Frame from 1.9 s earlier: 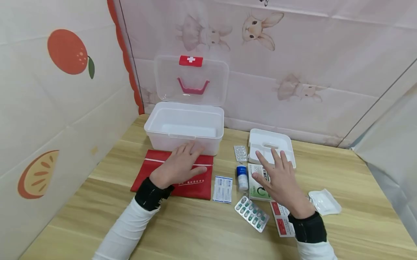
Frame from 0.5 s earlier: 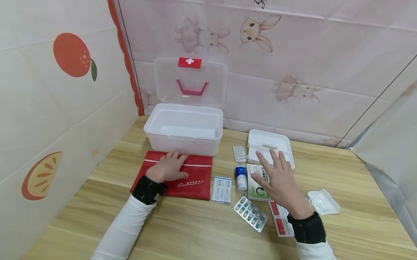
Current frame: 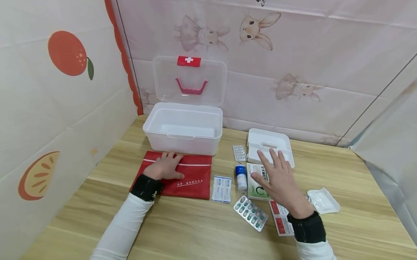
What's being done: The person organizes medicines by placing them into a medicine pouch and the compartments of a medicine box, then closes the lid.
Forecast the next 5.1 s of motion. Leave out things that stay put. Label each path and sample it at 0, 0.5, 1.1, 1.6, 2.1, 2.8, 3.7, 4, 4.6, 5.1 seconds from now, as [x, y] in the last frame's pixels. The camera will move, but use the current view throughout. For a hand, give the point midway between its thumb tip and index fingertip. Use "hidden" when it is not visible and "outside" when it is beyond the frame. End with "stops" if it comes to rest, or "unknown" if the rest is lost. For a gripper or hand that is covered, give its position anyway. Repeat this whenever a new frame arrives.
red medicine pouch: [175, 178] [176, 177] [177, 177] [179, 179] [190, 178] [196, 182] [202, 174] [205, 173] [212, 171] [214, 167]
left hand: [180, 166] [180, 165] [181, 165] [182, 171] [184, 170] [192, 173] [210, 170] [211, 171] [198, 171] [195, 177]
right hand: [252, 164] [252, 164] [253, 165] [253, 165] [245, 166] [223, 166] [208, 183] [209, 187] [220, 183] [225, 179]

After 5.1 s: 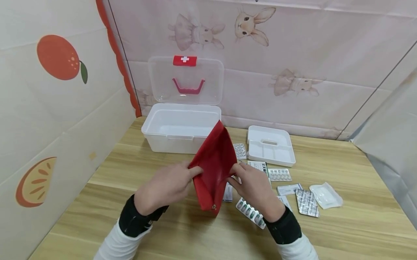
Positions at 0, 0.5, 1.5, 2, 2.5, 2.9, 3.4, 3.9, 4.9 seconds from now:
red medicine pouch: [213, 168] [216, 168] [226, 159] [224, 159] [217, 162] stops
left hand: [195, 177] [203, 185] [215, 190] [205, 185] [198, 173] [199, 180] [197, 177] stops
right hand: [225, 178] [227, 178] [230, 174] [227, 176] [217, 179] [218, 180] [253, 166] [234, 184] [232, 180]

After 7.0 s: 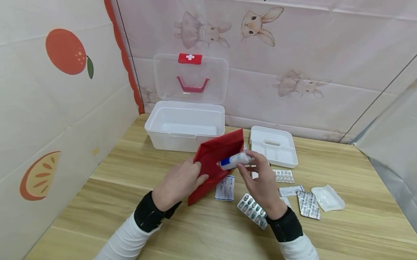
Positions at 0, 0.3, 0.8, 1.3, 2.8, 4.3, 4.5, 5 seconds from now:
small white and blue bottle: [235, 161] [232, 164] [229, 168] [227, 170] [223, 174] [228, 164] stops
right hand: [239, 160] [235, 162] [229, 166] [228, 168] [226, 173] [228, 168] stops

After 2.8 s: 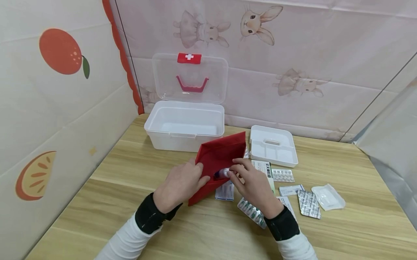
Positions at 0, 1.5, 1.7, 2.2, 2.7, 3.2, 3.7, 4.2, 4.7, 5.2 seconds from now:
small white and blue bottle: [223, 173] [228, 164] stops
right hand: [226, 173] [228, 168] [226, 169] [227, 167] [247, 156] [277, 149] [289, 159] [282, 176] [280, 182] [280, 184]

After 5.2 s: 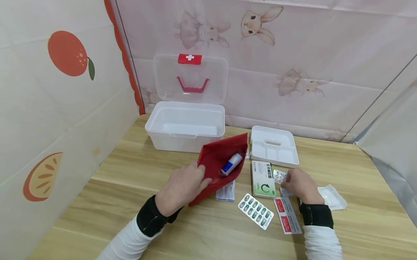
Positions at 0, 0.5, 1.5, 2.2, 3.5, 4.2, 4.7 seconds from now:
blister pack of white tablets: [280, 177] [283, 176] [286, 167] [286, 159] [274, 154] [273, 144] [270, 142]
right hand: [281, 184] [283, 178] [284, 167] [285, 159] [272, 152] [276, 149] [271, 147]

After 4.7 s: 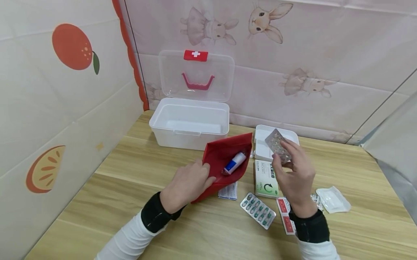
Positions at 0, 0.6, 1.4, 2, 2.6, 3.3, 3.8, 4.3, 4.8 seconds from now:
blister pack of white tablets: [279, 146] [249, 153] [230, 175] [231, 180] hidden hidden hidden hidden hidden
right hand: [276, 148] [247, 160] [232, 176] [227, 181] [228, 181] [227, 183] [225, 186] [256, 168] [282, 169]

